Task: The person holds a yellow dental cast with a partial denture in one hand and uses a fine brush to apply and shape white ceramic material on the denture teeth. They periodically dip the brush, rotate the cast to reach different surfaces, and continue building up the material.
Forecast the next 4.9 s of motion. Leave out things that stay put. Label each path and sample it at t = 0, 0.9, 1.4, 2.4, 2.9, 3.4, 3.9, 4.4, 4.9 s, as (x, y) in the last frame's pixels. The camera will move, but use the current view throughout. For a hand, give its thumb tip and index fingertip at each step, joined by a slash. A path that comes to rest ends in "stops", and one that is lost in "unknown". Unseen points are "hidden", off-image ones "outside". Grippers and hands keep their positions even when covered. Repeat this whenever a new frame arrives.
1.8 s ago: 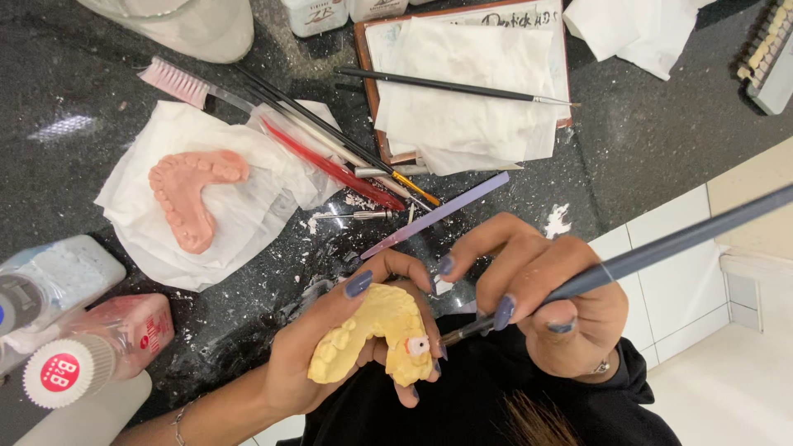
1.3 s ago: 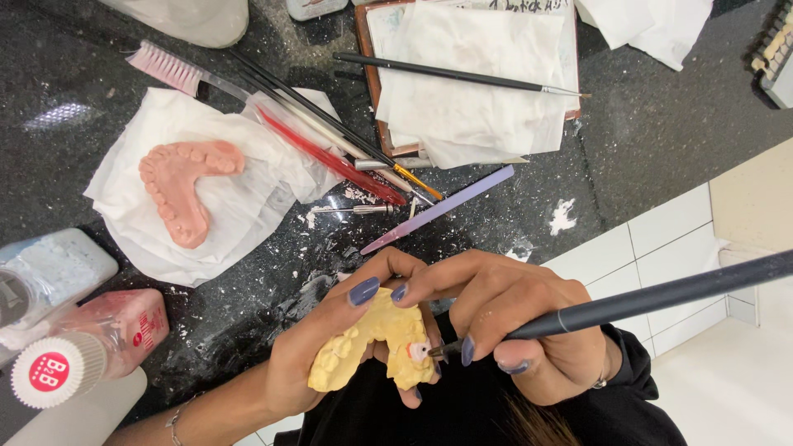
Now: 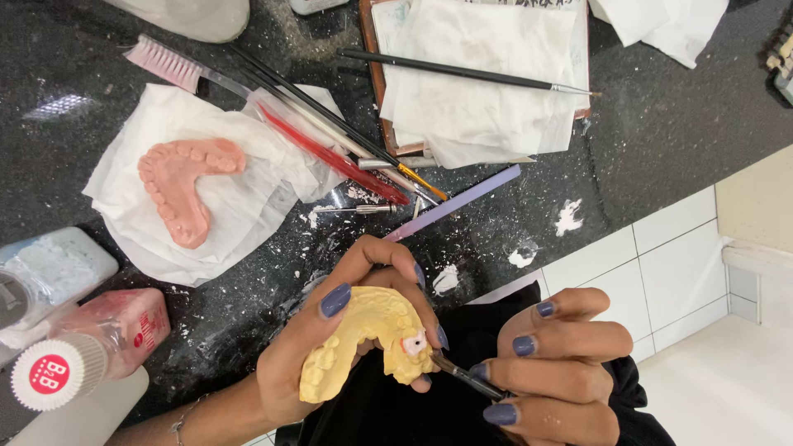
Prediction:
yellow dental cast: (369, 325) (371, 321) (365, 312) (361, 335) (367, 344) (369, 342) (370, 339) stops
thick blue-grey brush: (496, 394) (662, 251) (671, 207) (484, 394) (608, 422) (595, 425) stops
left hand: (339, 287)/(412, 274) (339, 290)/(413, 270) (341, 275)/(416, 268) (326, 336)/(401, 272) (350, 374)/(400, 275) (354, 368)/(402, 274) (352, 364)/(399, 268) (351, 359)/(401, 265) (339, 342)/(400, 262)
right hand: (545, 429)/(521, 405) (571, 212)/(572, 194) (558, 153)/(559, 151) (469, 384)/(519, 377) (571, 406)/(529, 371) (547, 416)/(505, 376) (538, 417)/(502, 377) (538, 409)/(512, 371) (570, 416)/(530, 378)

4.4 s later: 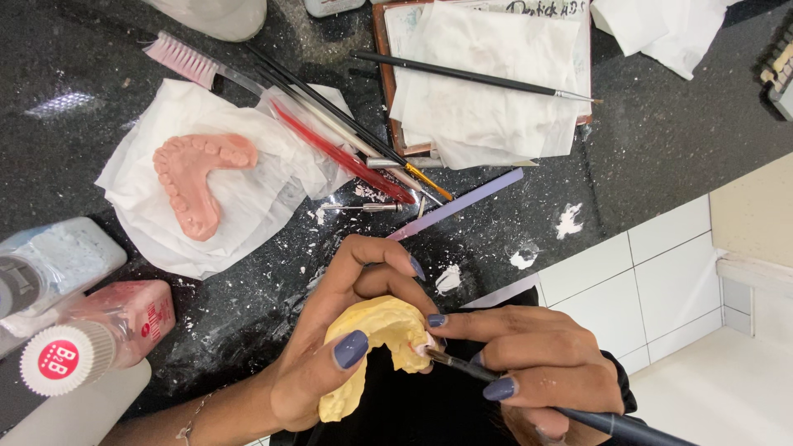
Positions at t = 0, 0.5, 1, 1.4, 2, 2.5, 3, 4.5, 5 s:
thick blue-grey brush: (595, 420) (595, 424) (580, 435) (588, 427) (590, 426) (619, 384) (620, 354) (621, 337) (621, 340)
left hand: (360, 346)/(407, 261) (349, 329)/(406, 258) (349, 330)/(406, 257) (349, 333)/(406, 259) (344, 318)/(405, 256) (356, 321)/(407, 254) (369, 321)/(411, 254) (369, 307)/(416, 252) (367, 312)/(415, 253)
right hand: (541, 401)/(514, 365) (571, 409)/(532, 373) (533, 405)/(505, 372) (570, 418)/(532, 369) (550, 412)/(514, 367) (571, 379)/(534, 336) (533, 357)/(497, 329) (509, 358)/(483, 328) (494, 363)/(467, 332)

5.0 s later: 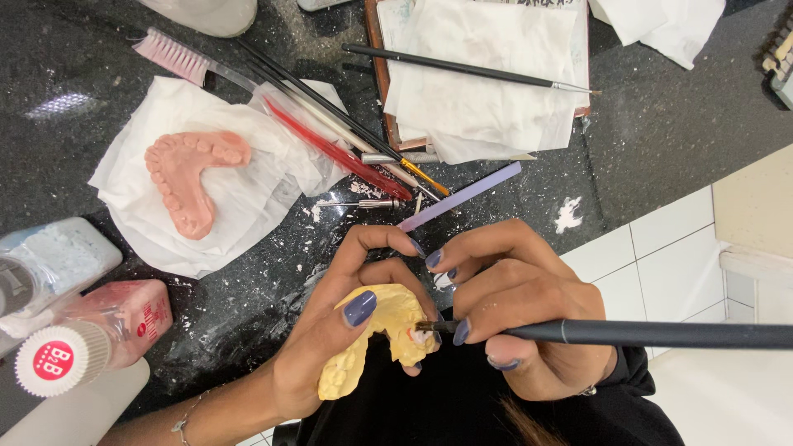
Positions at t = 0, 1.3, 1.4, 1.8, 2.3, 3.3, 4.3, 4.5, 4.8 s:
yellow dental cast: (379, 320) (375, 318) (375, 319) (371, 315) (368, 317) (368, 269) (349, 270) (345, 264) (343, 255)
thick blue-grey brush: (619, 333) (613, 402) (612, 387) (619, 374) (610, 392) (655, 214) (454, 92) stops
black brush with gold ferrule: (349, 121) (349, 121) (349, 121) (349, 121) (349, 121) (349, 121) (349, 121) (460, 136) (640, 21)
left hand: (362, 308)/(412, 248) (362, 303)/(410, 249) (363, 301)/(409, 250) (345, 295)/(402, 243) (341, 291)/(403, 246) (325, 253)/(384, 220) (299, 218)/(395, 241) (291, 214)/(388, 234) (290, 227)/(378, 226)
right hand: (490, 358)/(464, 326) (529, 402)/(483, 359) (539, 398)/(495, 350) (549, 360)/(524, 324) (546, 397)/(510, 360) (580, 209)/(571, 204) (410, 180)/(397, 135) (483, 164)/(482, 137) (556, 77)/(527, 72)

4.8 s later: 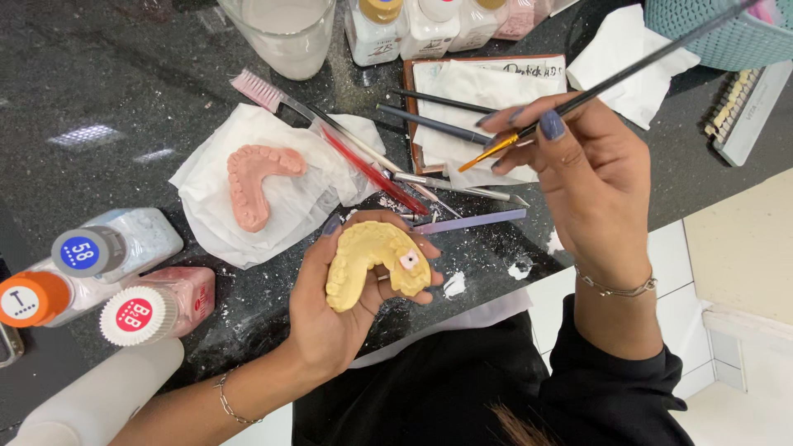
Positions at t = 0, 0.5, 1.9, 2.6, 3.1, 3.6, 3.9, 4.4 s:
yellow dental cast: (374, 253) (422, 325) (416, 319) (399, 297) (358, 254) (347, 244) stops
black brush with gold ferrule: (601, 88) (491, 92) (303, 1) (554, 195) (579, 217) (535, 209) (515, 224) (574, 162)
left hand: (334, 226)/(404, 231) (412, 273)/(460, 325) (407, 268)/(459, 317) (379, 252)/(441, 285) (311, 234)/(381, 226) (297, 226)/(363, 214) stops
right hand: (546, 118)/(525, 115) (455, 126)/(451, 136) outside (534, 194)/(530, 184) (596, 220)/(553, 205) (534, 209)/(518, 187) (515, 216)/(510, 188) (571, 162)/(569, 136)

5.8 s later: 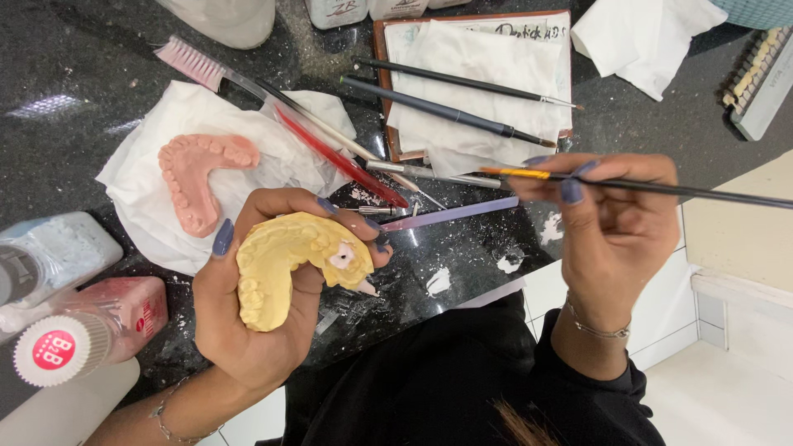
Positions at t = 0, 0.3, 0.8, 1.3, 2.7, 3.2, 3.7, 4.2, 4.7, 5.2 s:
yellow dental cast: (297, 251) (303, 250) (301, 250) (294, 249) (318, 280) (324, 272) (317, 272) (312, 263) (308, 260) (310, 253)
black brush with gold ferrule: (638, 187) (671, 123) (684, 152) (663, 183) (409, 194) stops
black brush with silver ferrule: (468, 83) (468, 83) (468, 83) (468, 83) (468, 83) (526, 111) (584, 139) (643, 168) (620, 182) (627, 207)
left hand: (227, 235)/(315, 213) (236, 235)/(321, 213) (234, 236)/(321, 215) (239, 236)/(311, 216) (255, 258)/(350, 244) (264, 250)/(359, 241) (250, 246)/(354, 237) (246, 241)/(344, 226) (244, 241)/(337, 219) (239, 230)/(339, 215)
right hand: (582, 166)/(599, 159) (605, 91)/(620, 92) (626, 137)/(643, 126) (627, 172)/(627, 169) (580, 93)/(565, 72) (570, 40)/(585, 54) outside/(463, 8) (645, 136)/(629, 126) (589, 172)/(598, 146) (601, 173)/(597, 165)

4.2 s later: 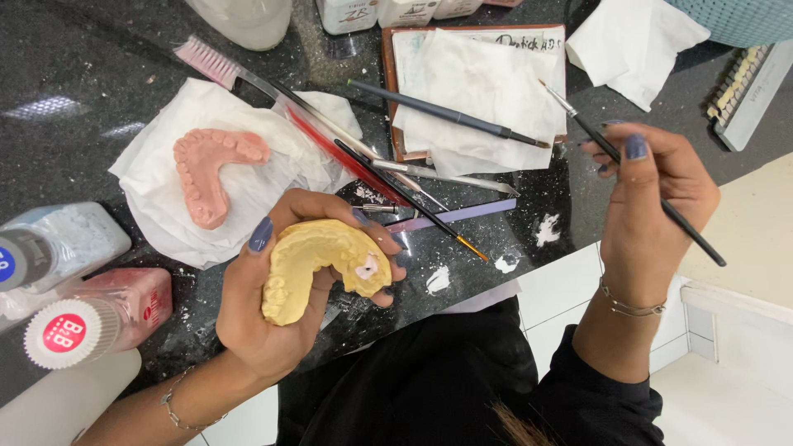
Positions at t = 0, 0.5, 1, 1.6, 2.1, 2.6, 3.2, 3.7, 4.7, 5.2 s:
yellow dental cast: (320, 254) (316, 251) (318, 245) (305, 229) (302, 224) (304, 226) (341, 250) (352, 252) (359, 243) (375, 250)
black brush with silver ferrule: (632, 172) (611, 186) (617, 209) (557, 279) (517, 285) (500, 286) (545, 296) (515, 350) (506, 336) (516, 302)
left hand: (259, 230)/(350, 220) (257, 230)/(344, 214) (253, 220)/(346, 210) (238, 210)/(329, 192) (239, 206)/(321, 187) (238, 212)/(322, 191) (293, 213)/(374, 223) (311, 217)/(382, 226) (305, 230)/(378, 207) (351, 260)/(351, 190)
right hand: (634, 141)/(619, 133) (582, 176)/(590, 151) (593, 177)/(590, 169) (524, 268)/(508, 254) (441, 278)/(437, 272) (433, 282)/(428, 277) (511, 307)/(508, 291) (465, 329)/(488, 323) (469, 315)/(486, 304) (489, 284)/(497, 273)

